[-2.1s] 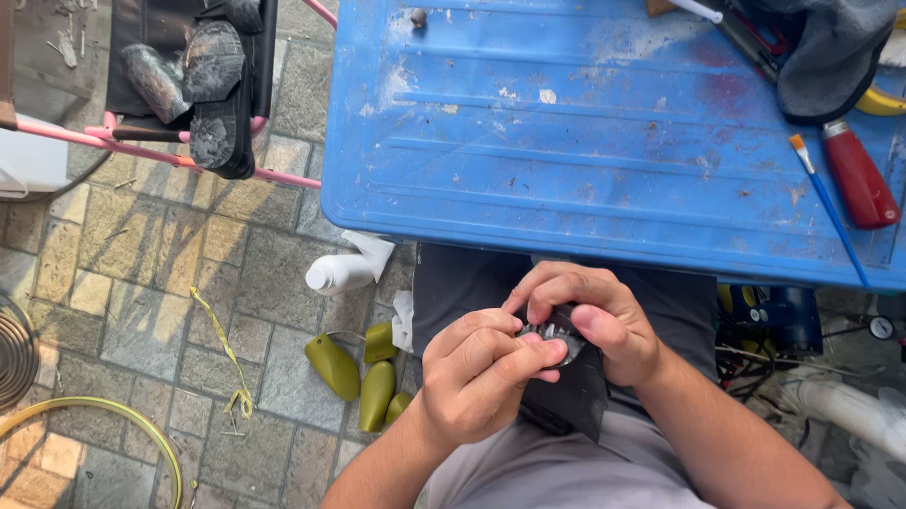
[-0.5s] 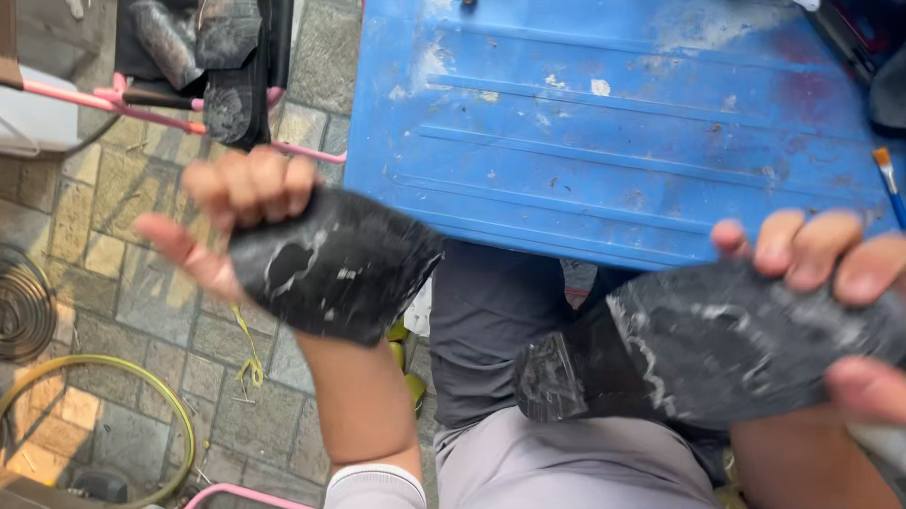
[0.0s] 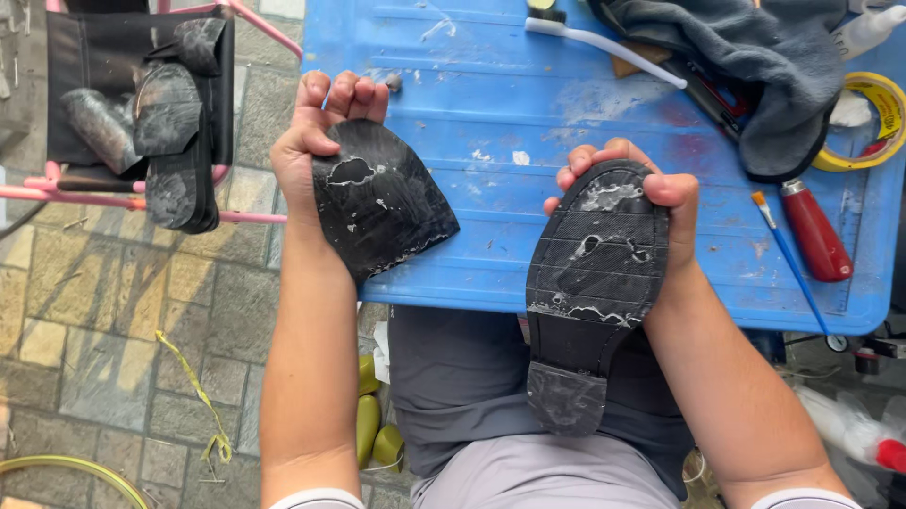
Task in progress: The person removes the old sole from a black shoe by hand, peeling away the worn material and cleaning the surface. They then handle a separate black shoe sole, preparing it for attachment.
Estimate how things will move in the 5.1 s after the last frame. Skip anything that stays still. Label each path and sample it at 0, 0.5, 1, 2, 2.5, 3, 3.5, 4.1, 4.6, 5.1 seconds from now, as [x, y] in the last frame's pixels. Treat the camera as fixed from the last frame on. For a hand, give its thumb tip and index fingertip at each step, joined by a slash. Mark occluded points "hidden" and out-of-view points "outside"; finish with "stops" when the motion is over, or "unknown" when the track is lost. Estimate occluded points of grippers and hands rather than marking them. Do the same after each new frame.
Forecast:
black shoe: [592, 290] [590, 267] [581, 283] [562, 376] [568, 369] [561, 365] [556, 360] [537, 346] [549, 351] [538, 353]
black rubber half sole: [379, 198] [403, 210] stops
wad of peeled white glue film: hidden hidden hidden hidden hidden hidden hidden hidden [579, 301] [537, 320]
left hand: [333, 142]/[319, 95] [338, 146]/[335, 135] [548, 295]/[551, 262] [577, 379]/[583, 358] [565, 354]/[564, 333] [570, 352]/[567, 331] [554, 323]/[550, 327] [565, 312]/[557, 309] [554, 315]/[545, 298] [522, 312]/[517, 314]
right hand: [659, 179]/[608, 169] [677, 162]/[636, 151] [656, 183]/[619, 173] [588, 235]/[566, 239] [600, 234]/[574, 227] [601, 227]/[581, 229] [585, 228]/[572, 212] [541, 330]/[539, 303] [578, 275]/[588, 265] [533, 348]/[534, 297]

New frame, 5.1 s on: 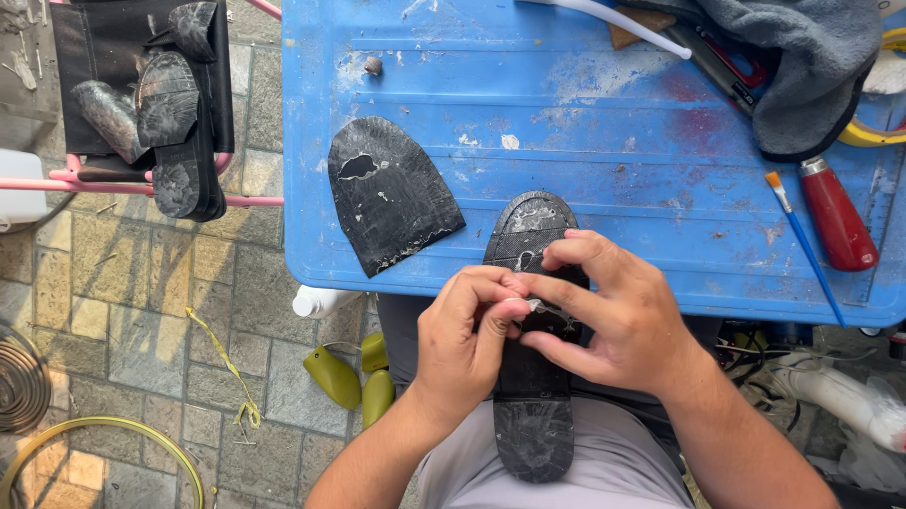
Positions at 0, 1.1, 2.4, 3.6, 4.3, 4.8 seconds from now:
black shoe: [535, 339] [538, 340] [539, 339] [551, 330] [575, 285] [577, 283]
wad of peeled white glue film: [534, 305] [565, 285] [574, 266] hidden [576, 214] [596, 215]
left hand: [518, 297]/[513, 299] [507, 312]/[493, 310] [541, 313]/[539, 289] [576, 293]/[583, 272] [565, 224]/[561, 182] [589, 221]/[581, 198]
right hand: [531, 333]/[529, 281] [569, 263]/[569, 261] [586, 249]/[581, 244] [562, 324]/[597, 256] [583, 220]/[595, 206] [602, 214]/[601, 201]

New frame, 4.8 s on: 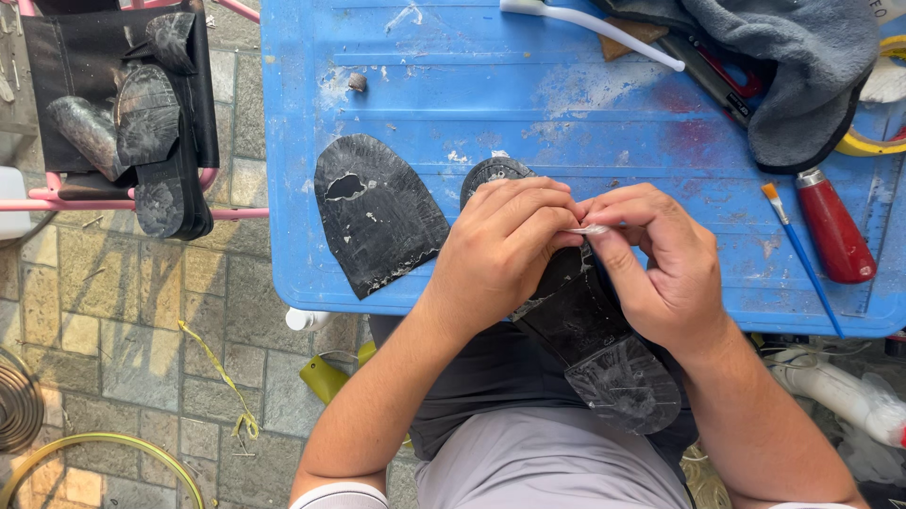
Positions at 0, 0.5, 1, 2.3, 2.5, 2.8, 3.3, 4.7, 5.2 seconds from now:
black shoe: [569, 300] [571, 295] [575, 293] [556, 299] [551, 300] [542, 293] [549, 286] [540, 288] [538, 284]
wad of peeled white glue film: [587, 229] [568, 221] [561, 213] [588, 223] [598, 228] [621, 239] [571, 181] [515, 174] [476, 162]
left hand: [580, 235]/[571, 212] [562, 213]/[558, 206] [556, 236]/[546, 222] [552, 247]/[538, 234] [550, 231]/[539, 220] [567, 252]/[566, 227] [558, 179]/[552, 174] [501, 175]/[495, 171] [466, 161]/[467, 154]
right hand: [594, 226]/[593, 213] [554, 233]/[569, 219] [567, 205]/[580, 197] [559, 214]/[570, 209] [563, 215]/[584, 204] [584, 232]/[617, 218] [552, 232]/[564, 197] [545, 200]/[537, 179] [537, 170]/[543, 165]

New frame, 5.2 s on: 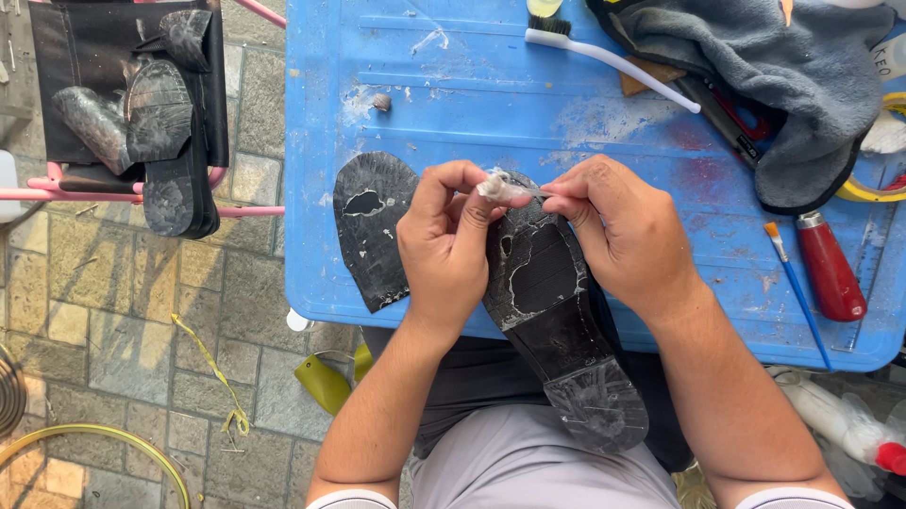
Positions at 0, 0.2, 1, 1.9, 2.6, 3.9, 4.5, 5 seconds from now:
black shoe: [555, 311] [547, 313] [555, 318] [531, 312] [559, 288] [570, 287] stops
wad of peeled white glue film: [497, 185] [470, 171] [508, 138] hidden [450, 146] stops
small gray-brown cylinder: [381, 103] [381, 103] [433, 109] [559, 176] stops
left hand: [489, 186]/[490, 178] [467, 174]/[469, 170] [503, 145]/[501, 115] [444, 285]/[454, 258] [510, 320]/[526, 289] [517, 309]/[527, 298] [515, 302]/[539, 288] [507, 294]/[534, 275]
right hand: [555, 197]/[561, 193] [539, 201]/[544, 197] [685, 415]/[685, 398] [543, 287]/[527, 221] [559, 251]/[539, 180] [570, 237]/[550, 173] stops

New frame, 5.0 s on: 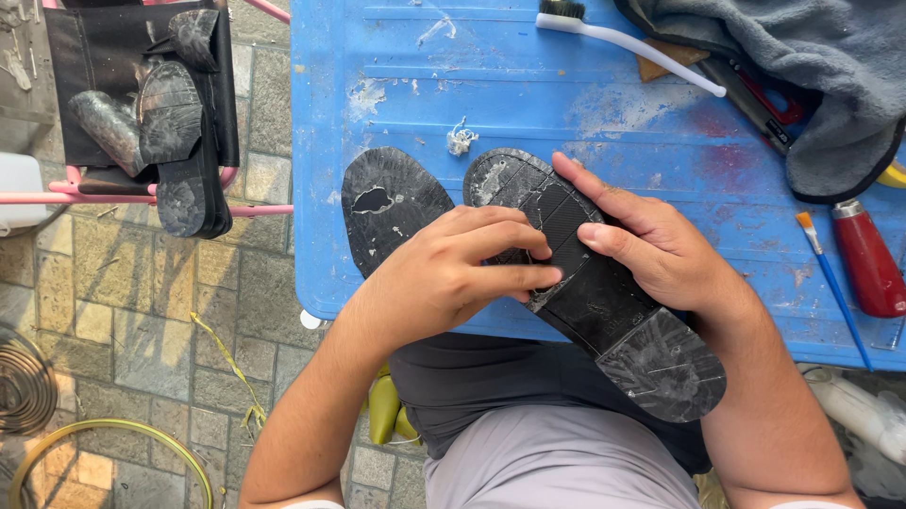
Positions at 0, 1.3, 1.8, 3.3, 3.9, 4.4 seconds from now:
black shoe: [592, 286] [586, 305] [588, 295] [565, 305] [537, 326] [537, 326]
black rubber half sole: [394, 216] [394, 216] [394, 216] [394, 216] [411, 232] [479, 255]
left hand: [520, 296]/[548, 276] [551, 275]/[543, 265] [536, 258]/[522, 235] [382, 226]/[368, 199] [394, 216]/[380, 207] [488, 264]/[455, 242]
right hand: [589, 232]/[563, 163] [593, 310]/[646, 226] [610, 303]/[641, 230] [620, 291]/[622, 239] [522, 236]/[516, 195] [500, 182]/[471, 188]

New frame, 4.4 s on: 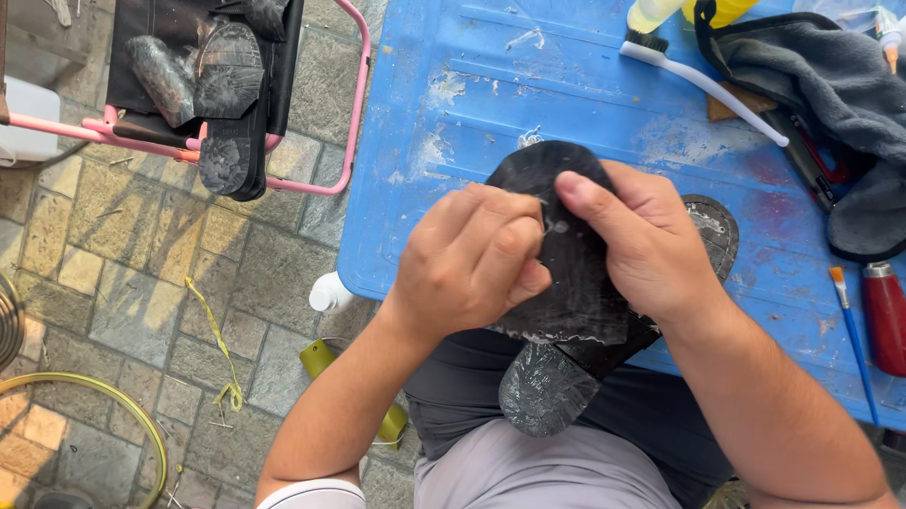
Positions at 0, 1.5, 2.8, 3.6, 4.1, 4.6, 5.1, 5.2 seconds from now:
black rubber half sole: [563, 243] [592, 252] [585, 252] [570, 233] [556, 228] [562, 222] [574, 217] [576, 212]
left hand: [561, 255]/[531, 230] [587, 311]/[580, 293] [578, 298]/[573, 282] [553, 256]/[562, 237] [559, 293]/[573, 275] [595, 284]/[578, 241] [589, 309]/[584, 287] [581, 307]/[574, 285]
right hand: [575, 184]/[541, 186] [598, 209]/[578, 210] [612, 196]/[591, 194] [613, 232]/[589, 205] [594, 208]/[582, 219] [597, 205]/[585, 219] [611, 200]/[595, 207] [604, 199]/[590, 211]

